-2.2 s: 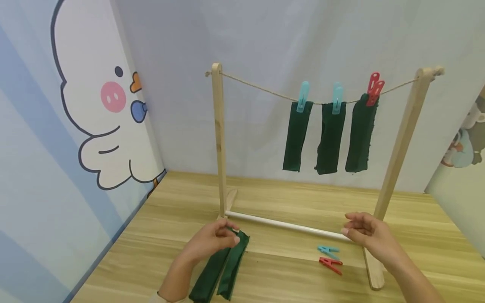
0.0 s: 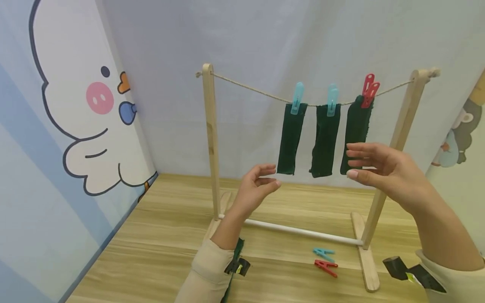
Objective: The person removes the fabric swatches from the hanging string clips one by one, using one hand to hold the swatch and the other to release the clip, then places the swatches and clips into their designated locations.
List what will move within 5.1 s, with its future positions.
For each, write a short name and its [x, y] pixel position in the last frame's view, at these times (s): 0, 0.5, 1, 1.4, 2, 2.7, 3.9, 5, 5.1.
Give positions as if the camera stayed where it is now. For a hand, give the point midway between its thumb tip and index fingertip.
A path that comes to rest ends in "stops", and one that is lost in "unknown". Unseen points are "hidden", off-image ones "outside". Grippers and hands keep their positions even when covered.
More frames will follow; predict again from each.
dark green fabric swatch: [291, 139] [291, 139] [290, 146] [291, 147] [290, 149] [288, 150] [290, 150] [277, 203] [277, 207]
light blue clothespin: [298, 98] [298, 98] [298, 98] [298, 98] [298, 98] [295, 103] [304, 104] [323, 134] [324, 143]
left hand: [273, 173] [277, 166] [276, 176] [276, 179] [275, 181] [271, 178] [270, 178] [267, 196] [267, 199]
right hand: [341, 160] [336, 146] [328, 129] [312, 115] [297, 100] [291, 94] [303, 100] [325, 131] [325, 140]

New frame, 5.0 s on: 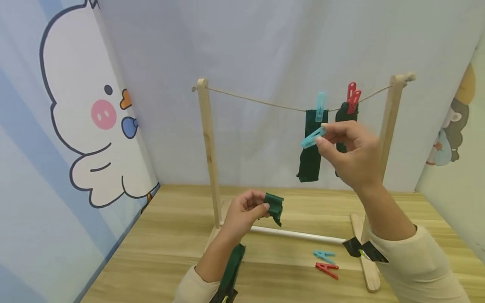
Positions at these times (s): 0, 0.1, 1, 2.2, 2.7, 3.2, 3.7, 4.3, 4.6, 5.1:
dark green fabric swatch: [274, 206] [274, 210] [262, 218] [260, 229] [263, 234] [262, 243] [260, 255] [253, 257] [252, 260] [258, 261]
light blue clothespin: [313, 138] [314, 146] [308, 182] [310, 214] [312, 223] [317, 231] [319, 236] [324, 239] [326, 241] [322, 244]
left hand: [264, 200] [264, 203] [255, 212] [252, 221] [255, 227] [254, 237] [253, 249] [248, 259] [246, 264] [253, 262]
right hand: [314, 135] [315, 143] [309, 179] [308, 210] [311, 218] [314, 222] [320, 229] [323, 238] [324, 237] [322, 244]

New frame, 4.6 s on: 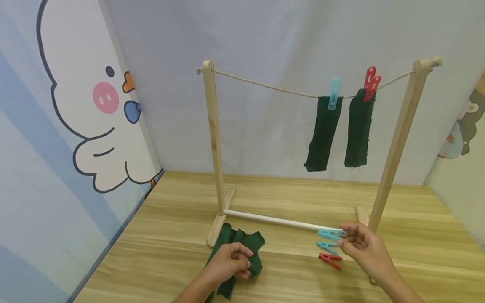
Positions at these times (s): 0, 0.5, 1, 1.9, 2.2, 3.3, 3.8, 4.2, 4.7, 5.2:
dark green fabric swatch: [255, 250] [262, 251] [255, 254] [258, 261] [253, 264] [261, 260] [252, 265] stops
light blue clothespin: [331, 234] [328, 236] [325, 246] [327, 257] [326, 261] [330, 265] [331, 267] [335, 272] [338, 272] [335, 268]
left hand: [249, 253] [256, 252] [247, 262] [249, 271] [239, 277] [255, 264] [243, 274] [240, 280] [234, 273] [239, 258]
right hand: [330, 230] [327, 236] [324, 244] [325, 252] [325, 258] [329, 262] [331, 262] [336, 266] [339, 268] [335, 266]

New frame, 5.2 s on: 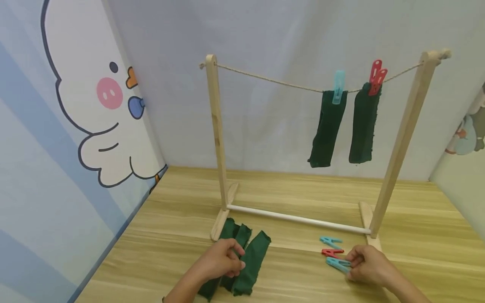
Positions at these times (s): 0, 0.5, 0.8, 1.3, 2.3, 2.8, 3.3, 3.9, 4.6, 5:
left hand: [242, 253] [251, 236] [255, 230] [264, 220] [285, 204] [290, 194] [293, 185] [296, 172] [304, 159] [308, 157]
right hand: [338, 262] [339, 262] [341, 258] [339, 240] [329, 218] [332, 201] [335, 188] [343, 169] [344, 149] [344, 139]

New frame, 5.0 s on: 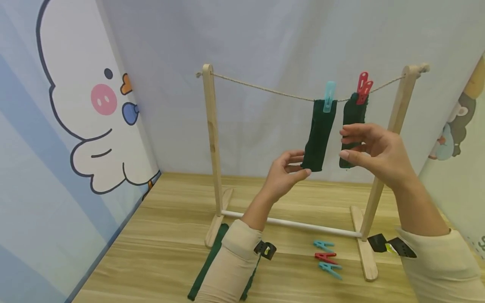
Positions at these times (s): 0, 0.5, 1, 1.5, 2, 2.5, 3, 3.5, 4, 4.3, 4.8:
dark green fabric swatch: [320, 136] [320, 139] [319, 141] [318, 142] [318, 144] [316, 144] [315, 143] [316, 143] [317, 160] [294, 209] [288, 206]
light blue clothespin: [329, 97] [329, 97] [329, 97] [329, 97] [329, 99] [330, 101] [330, 101] [332, 102] [338, 99] [345, 95] [348, 114]
left hand: [301, 162] [299, 167] [297, 169] [298, 171] [298, 173] [296, 173] [295, 172] [297, 173] [295, 177] [292, 185] [283, 192]
right hand: [335, 145] [336, 129] [328, 111] [323, 97] [320, 90] [322, 99] [325, 101] [328, 99] [337, 95] [343, 93] [348, 112]

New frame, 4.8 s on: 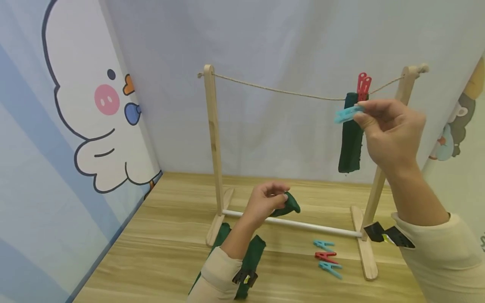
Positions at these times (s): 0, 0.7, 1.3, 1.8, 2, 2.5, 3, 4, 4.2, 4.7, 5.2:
dark green fabric swatch: [288, 205] [287, 215] [286, 220] [282, 233] [281, 238] [278, 244] [276, 252] [273, 262] stops
light blue clothespin: [348, 114] [343, 151] [345, 174] [348, 195] [342, 205] [337, 223] [337, 234] [330, 259] [330, 262] [330, 272] [334, 279]
left hand: [283, 191] [281, 202] [278, 210] [274, 223] [271, 229] [269, 241] [266, 252] [261, 271] [260, 270] [255, 266] [255, 254]
right hand: [348, 112] [341, 151] [343, 175] [346, 194] [341, 202] [335, 219] [333, 230] [326, 249] [326, 253] [328, 265] [336, 272]

